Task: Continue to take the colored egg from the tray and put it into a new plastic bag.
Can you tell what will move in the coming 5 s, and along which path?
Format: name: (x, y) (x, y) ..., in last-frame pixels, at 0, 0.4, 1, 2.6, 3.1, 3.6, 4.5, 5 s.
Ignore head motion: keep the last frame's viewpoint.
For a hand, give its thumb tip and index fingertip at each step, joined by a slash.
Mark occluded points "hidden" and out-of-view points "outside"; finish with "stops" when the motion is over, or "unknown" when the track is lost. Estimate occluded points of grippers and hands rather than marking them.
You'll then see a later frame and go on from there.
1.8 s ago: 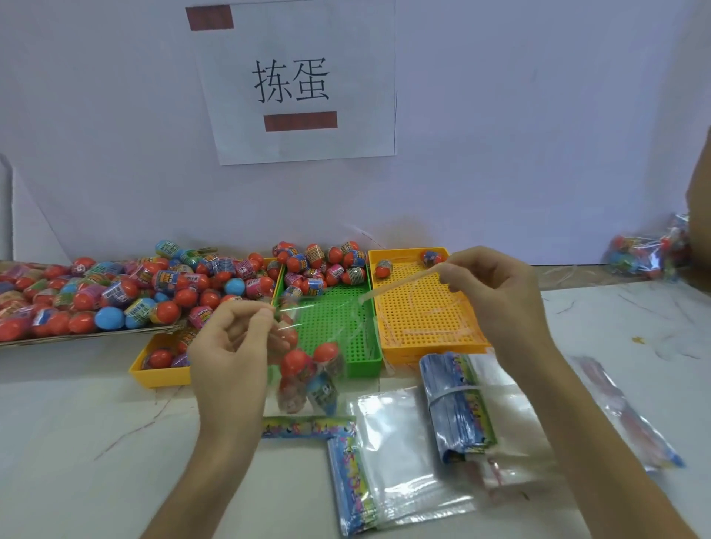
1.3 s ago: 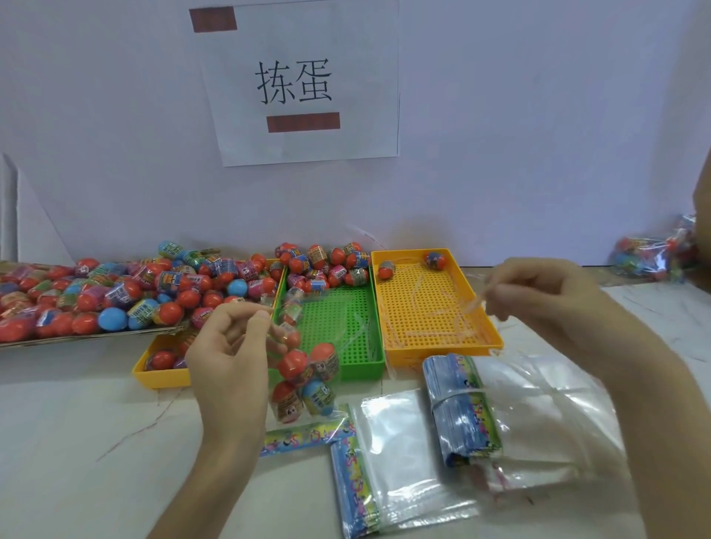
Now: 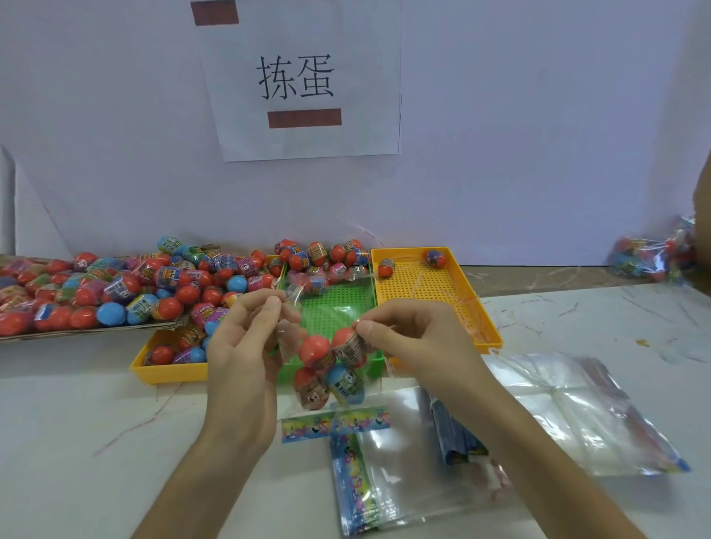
clear bag filled with colored eggs: (331, 361) (354, 333) (354, 340) hidden hidden (328, 377) (328, 368) (343, 328)
left hand: (274, 300)/(288, 299) (322, 316)/(330, 311) (320, 317)/(320, 319) unknown
right hand: (359, 324)/(355, 328) (388, 296)/(382, 298) (386, 301)/(381, 297) unknown

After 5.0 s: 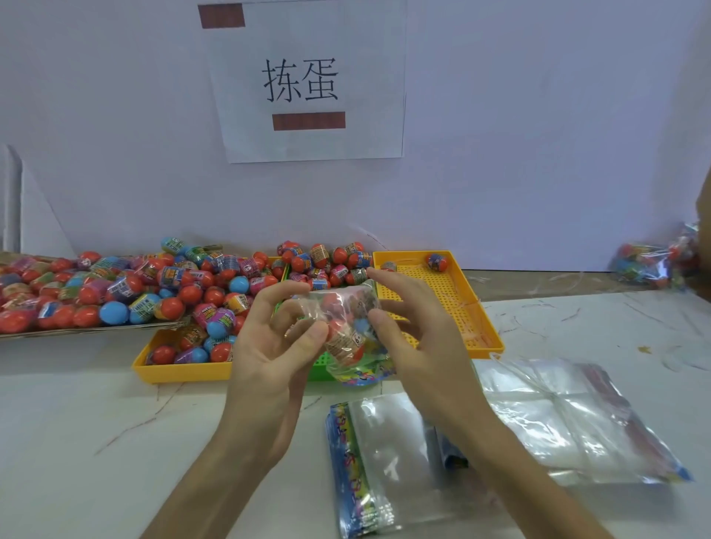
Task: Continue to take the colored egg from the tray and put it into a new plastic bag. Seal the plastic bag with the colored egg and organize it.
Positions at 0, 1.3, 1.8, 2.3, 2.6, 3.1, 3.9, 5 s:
clear bag filled with colored eggs: (344, 331) (332, 325) (338, 322) (350, 334) (395, 345) outside hidden hidden
clear plastic bag with colorful header: (394, 461) (394, 461) (394, 461) (394, 461) (394, 461) (394, 461) (394, 461) (346, 356)
right hand: (372, 311)/(363, 274) (369, 318)/(343, 294) (373, 306)/(348, 289) (387, 301)/(362, 292) (411, 300)/(400, 306) (532, 256)/(528, 235) (424, 335)/(426, 338) (436, 349)/(436, 353)

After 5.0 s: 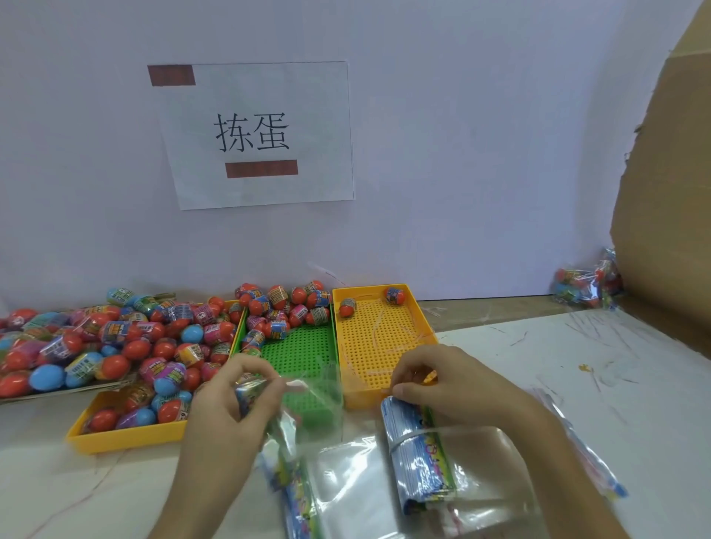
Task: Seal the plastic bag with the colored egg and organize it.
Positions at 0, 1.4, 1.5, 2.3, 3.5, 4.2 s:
clear plastic bag with colorful header: (291, 411) (303, 390) (303, 395) (308, 416) (303, 414) (306, 429)
left hand: (286, 386)/(280, 391) (310, 392)/(295, 370) (341, 418)/(317, 419) (313, 396)/(286, 438) (328, 417)/(321, 437) (331, 417)/(309, 456)
right hand: (393, 387)/(393, 391) (354, 378)/(363, 386) (341, 385)/(351, 393) (353, 384)/(359, 395) (343, 400)/(351, 400) (347, 382)/(338, 380)

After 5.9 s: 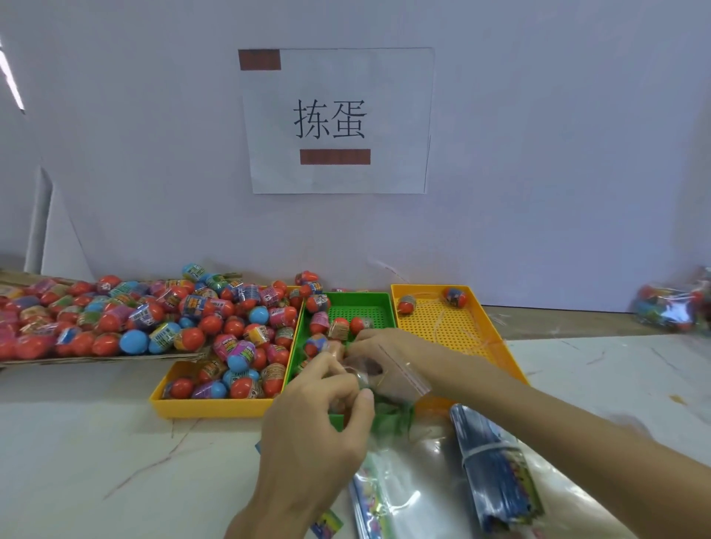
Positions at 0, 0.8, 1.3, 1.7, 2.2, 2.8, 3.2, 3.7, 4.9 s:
clear plastic bag with colorful header: (361, 417) (365, 404) (367, 418) (374, 422) (369, 419) (373, 424) (377, 422) (383, 424) (387, 386)
red egg with brown label: hidden hidden hidden hidden (455, 357) (405, 380) (401, 386) (406, 383) (393, 363)
red egg with blue label: hidden hidden (493, 386) (504, 382) (476, 385) (465, 374) (457, 366) (425, 352) (479, 372)
red egg with pink label: hidden hidden (482, 359) (479, 364) (438, 424) stops
left hand: (373, 390)/(348, 425) (369, 389)/(343, 422) (378, 394)/(356, 427) (381, 395)/(358, 431) (370, 388)/(350, 427) (382, 391)/(371, 421) (383, 390)/(373, 425) (387, 388)/(378, 419) (373, 373)/(363, 414)

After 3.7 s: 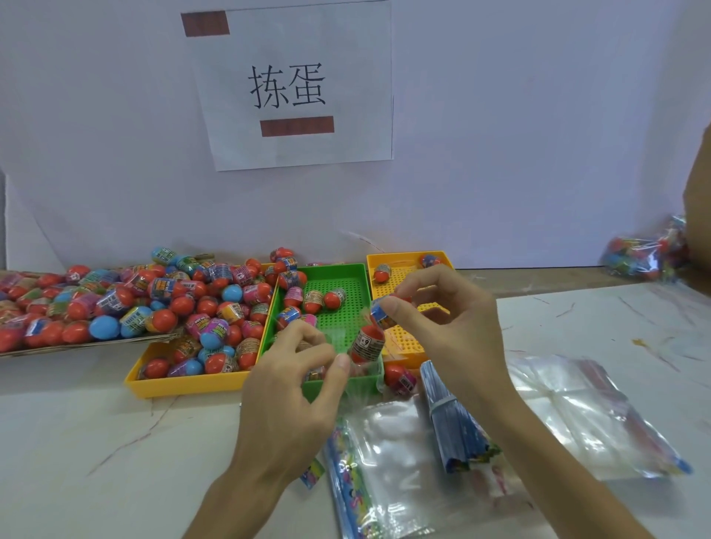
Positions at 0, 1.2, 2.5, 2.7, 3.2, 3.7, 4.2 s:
clear plastic bag with colorful header: (347, 383) (346, 347) (343, 354) (350, 359) (330, 344) stops
red egg with brown label: (368, 343) (351, 325) (360, 389) (367, 398) (341, 385) stops
red egg with blue label: (383, 312) (433, 327) (427, 276) (404, 284) (335, 354) stops
red egg with pink label: (400, 379) (400, 379) (400, 379) (400, 379) (400, 379) (399, 377) (399, 308)
left hand: (347, 349)/(343, 380) (329, 335)/(326, 376) (323, 330)/(324, 336) (338, 336)/(336, 338) (299, 317)/(304, 322) (294, 317)/(297, 318) (297, 319)/(299, 320)
right hand: (378, 301)/(397, 300) (378, 296)/(386, 313) (407, 283)/(442, 259) (393, 292)/(426, 271) (419, 280)/(408, 296) (383, 378)/(371, 357) (392, 311)/(401, 299)

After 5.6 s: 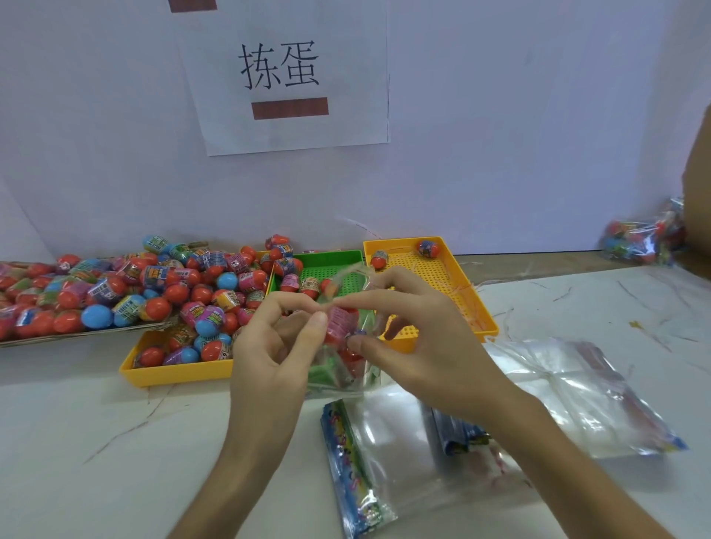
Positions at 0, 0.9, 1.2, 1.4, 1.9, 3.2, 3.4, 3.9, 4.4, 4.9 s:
clear plastic bag with colorful header: (337, 336) (300, 326) (309, 330) (318, 334) (343, 345) (343, 351) (346, 351) (339, 347) (342, 353) (351, 345)
red egg with brown label: hidden (311, 364) (324, 374) (336, 378) (357, 393) (339, 391) (341, 389) (348, 390) (346, 399) (358, 387)
red egg with blue label: (353, 351) (313, 339) (323, 343) (334, 348) (358, 362) (355, 367) (358, 365) (355, 369) (354, 373) (371, 367)
red egg with pink label: (339, 326) (289, 322) (297, 325) (306, 329) (335, 343) (332, 352) (335, 352) (326, 348) (325, 362) (343, 360)
red egg with green label: hidden (358, 343) (382, 283) (409, 256) (419, 265) (377, 291) (359, 303) (341, 319) (342, 329) (358, 314)
left hand: (320, 314)/(323, 313) (257, 295)/(260, 300) (268, 299)/(273, 301) (275, 302)/(283, 304) (308, 312)/(315, 314) (320, 308)/(322, 311) (323, 314)/(326, 312) (309, 309)/(315, 307) (317, 311)/(321, 311) (352, 337)/(332, 303)
right hand: (350, 333)/(334, 298) (353, 360)/(338, 352) (381, 305)/(363, 290) (399, 284)/(393, 248) (428, 251)/(434, 238) (383, 280)/(378, 271) (361, 302)/(362, 286) (347, 337)/(347, 312) (350, 326)/(339, 311) (354, 329)/(349, 301)

